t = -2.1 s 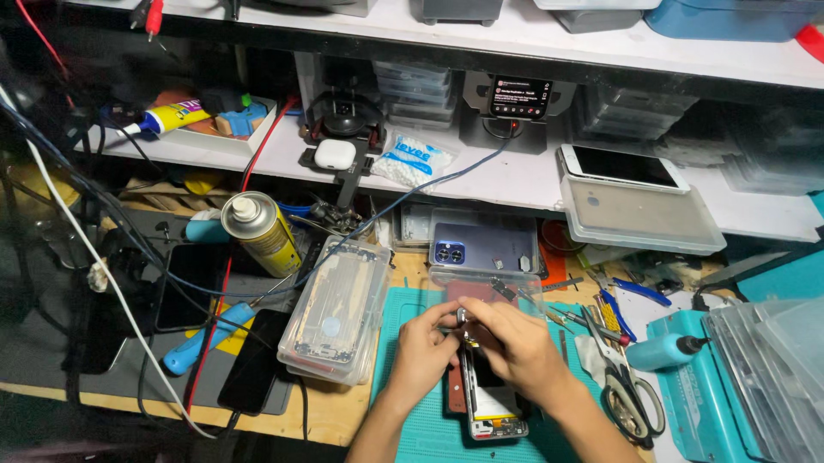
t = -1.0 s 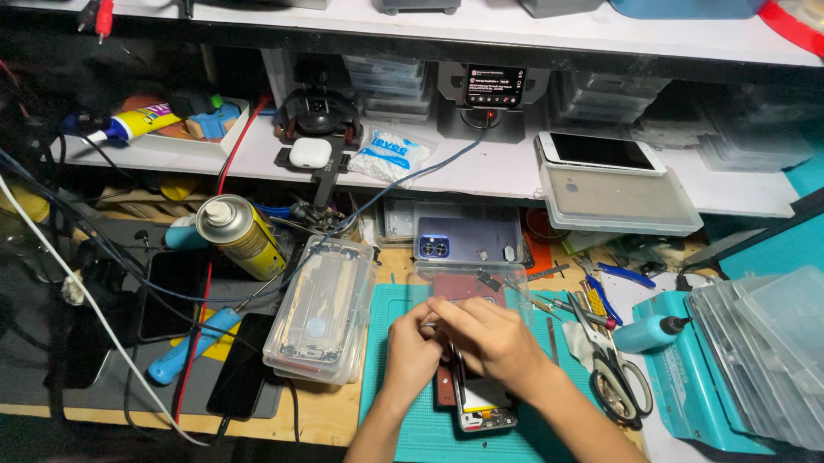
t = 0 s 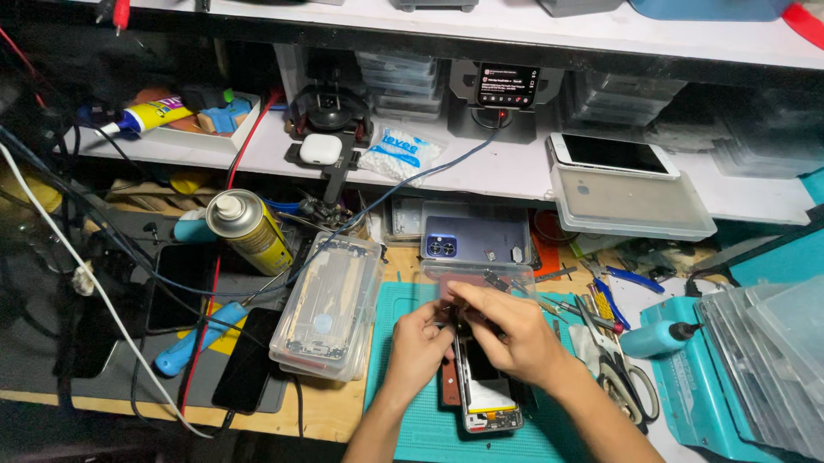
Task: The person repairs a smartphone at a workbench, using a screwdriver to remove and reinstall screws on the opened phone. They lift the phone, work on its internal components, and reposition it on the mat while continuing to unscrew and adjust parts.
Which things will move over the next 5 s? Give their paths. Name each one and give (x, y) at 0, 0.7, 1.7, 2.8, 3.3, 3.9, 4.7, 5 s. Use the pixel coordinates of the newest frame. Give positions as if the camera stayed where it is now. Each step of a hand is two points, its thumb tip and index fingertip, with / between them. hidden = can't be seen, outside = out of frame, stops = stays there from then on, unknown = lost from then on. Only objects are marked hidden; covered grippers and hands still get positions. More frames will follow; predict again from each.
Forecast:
opened smartphone with exposed internals: (485, 373) (485, 375) (485, 373) (484, 366) (485, 366) (448, 338) (449, 325) (450, 325)
gold precision screwdriver: (457, 315) (459, 322) (460, 315) (516, 281) (505, 287) (497, 283) (502, 294) (504, 294)
left hand: (450, 329)/(455, 301) (446, 318)/(456, 304) (446, 318)/(454, 304) (454, 336)/(449, 336) (457, 336)/(457, 338) (457, 310)/(457, 304) (483, 303)/(482, 303) (483, 304)/(482, 303)
right hand: (471, 318)/(458, 285) (464, 321)/(450, 289) (461, 320)/(455, 287) (509, 294)/(509, 274) (497, 294)/(498, 286) (501, 285)/(490, 293) (497, 310)/(490, 304) (498, 311)/(491, 304)

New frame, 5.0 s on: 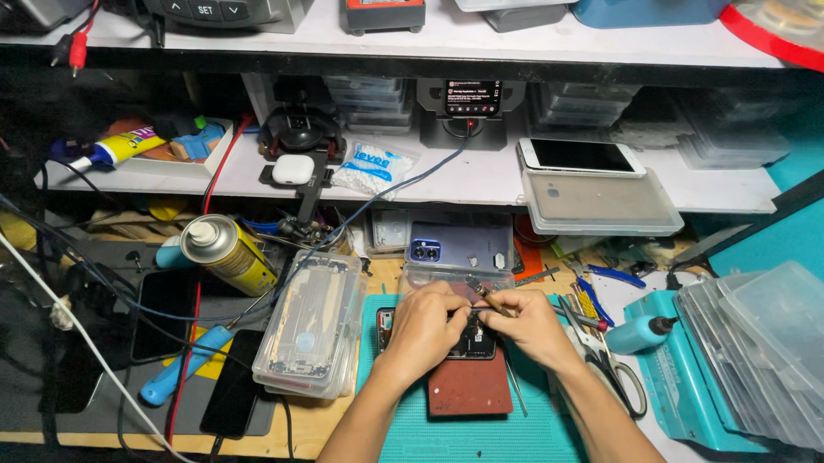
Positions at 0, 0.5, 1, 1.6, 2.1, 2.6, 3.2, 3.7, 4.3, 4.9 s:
gold precision screwdriver: (489, 298) (489, 296) (490, 299) (495, 303) (488, 296) (498, 288) (528, 285) (507, 302) (493, 299) (486, 298)
left hand: (467, 310)/(466, 309) (469, 309)/(468, 308) (466, 307)/(462, 303) (464, 308)/(465, 307) (478, 361)/(459, 294) (464, 369)/(463, 305) stops
right hand: (484, 316)/(477, 308) (485, 315)/(477, 307) (479, 311)/(477, 312) (477, 312)/(476, 313) (478, 308)/(475, 308) (484, 294)/(480, 284) (524, 286)/(510, 288) (499, 310)/(510, 277) (486, 313)/(488, 276) (486, 312)/(480, 277)

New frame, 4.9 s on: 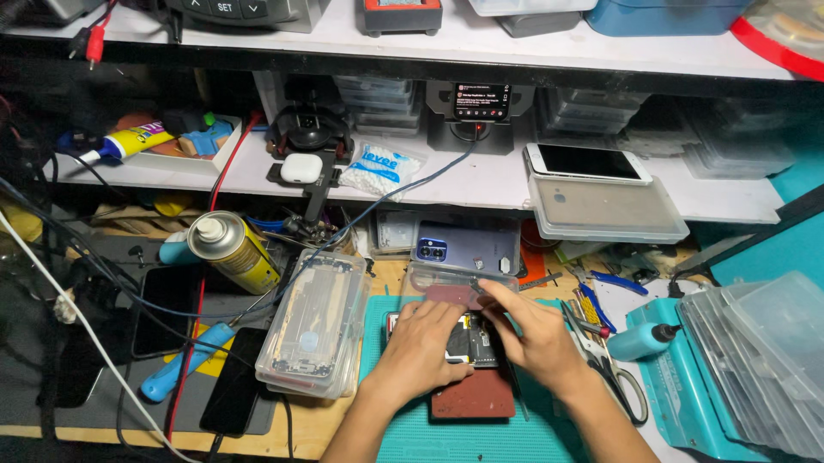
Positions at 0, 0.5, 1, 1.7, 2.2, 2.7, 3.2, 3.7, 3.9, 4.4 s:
gold precision screwdriver: (489, 301) (494, 300) (469, 313) (472, 312) (478, 309) (479, 302) (471, 308) (479, 303) (508, 301) (491, 270)
right hand: (489, 316)/(484, 280) (497, 308)/(504, 270) (491, 328)/(477, 291) (489, 320)/(477, 287) (491, 316)/(485, 286) (486, 311)/(484, 282) (482, 314)/(475, 284) (482, 313)/(481, 279) (498, 312)/(511, 269) (482, 275)/(484, 267)

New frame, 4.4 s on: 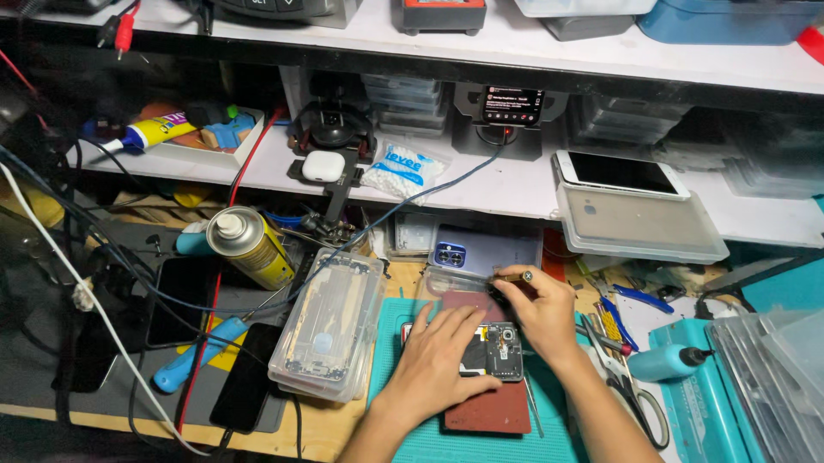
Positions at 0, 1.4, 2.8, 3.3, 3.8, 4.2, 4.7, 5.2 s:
gold precision screwdriver: (511, 278) (527, 287) (533, 294) (534, 296) (530, 299) (526, 303) (541, 305) (546, 307)
left hand: (491, 379)/(476, 311) (482, 311)/(480, 298) (485, 312)/(484, 304) (484, 314)/(480, 309) (484, 315)/(479, 313) (478, 318)/(473, 316) (479, 318)/(472, 316) (478, 325)/(467, 324)
right hand: (502, 283)/(504, 274) (532, 290)/(527, 278) (530, 298)/(526, 283) (528, 302)/(527, 285) (524, 305)/(522, 289) (522, 308)/(521, 293) (539, 309)/(536, 294) (547, 311)/(546, 293)

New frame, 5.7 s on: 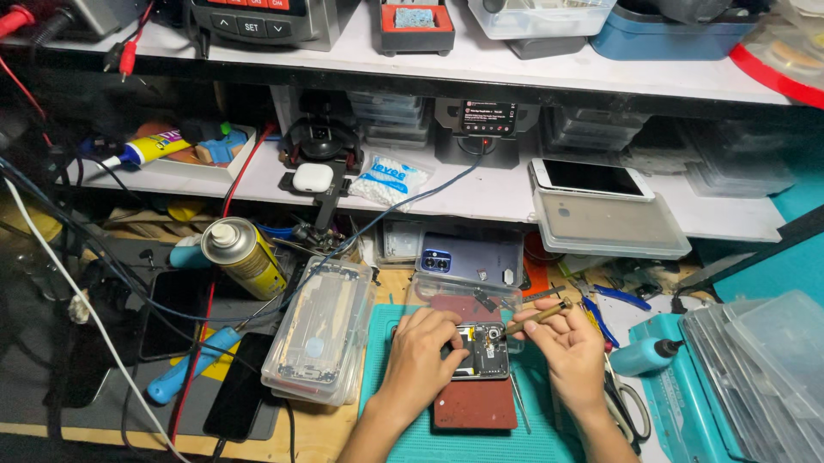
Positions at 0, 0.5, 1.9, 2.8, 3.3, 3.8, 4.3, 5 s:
gold precision screwdriver: (534, 318) (537, 322) (545, 321) (539, 317) (537, 320) (533, 326) (532, 326) (528, 335)
left hand: (464, 354)/(453, 347) (480, 355)/(469, 346) (486, 344)/(481, 339) (487, 342)/(483, 337) (487, 341)/(480, 339) (487, 342)/(482, 338) (478, 342)/(471, 336) (485, 379)/(488, 363)
right hand: (532, 324)/(535, 304) (533, 326)/(537, 309) (542, 326)/(549, 306) (535, 324)/(542, 302) (532, 328)/(539, 304) (523, 336)/(529, 313) (522, 336)/(533, 309) (525, 343)/(541, 303)

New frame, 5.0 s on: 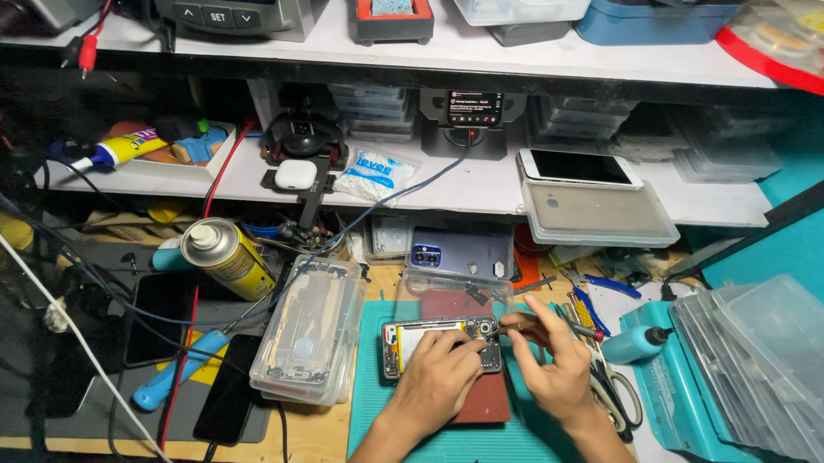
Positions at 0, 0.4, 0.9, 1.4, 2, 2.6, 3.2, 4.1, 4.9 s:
gold precision screwdriver: (519, 327) (505, 326) (481, 327) (477, 330) (476, 330) (476, 327) (473, 326) (523, 320) (513, 332)
left hand: (478, 372)/(480, 356) (477, 372)/(479, 354) (479, 371)/(477, 356) (465, 336)/(454, 333) (466, 324)/(456, 324) (465, 323)/(455, 323) (465, 322)/(455, 324) (464, 324)/(453, 325) (473, 336)/(466, 338)
right hand: (517, 335)/(531, 294) (506, 339)/(516, 300) (499, 344)/(497, 309) (491, 345)/(484, 311) (489, 340)/(483, 306) (492, 341)/(481, 309) (498, 342)/(482, 312) (517, 327)/(519, 305) (509, 342)/(510, 322)

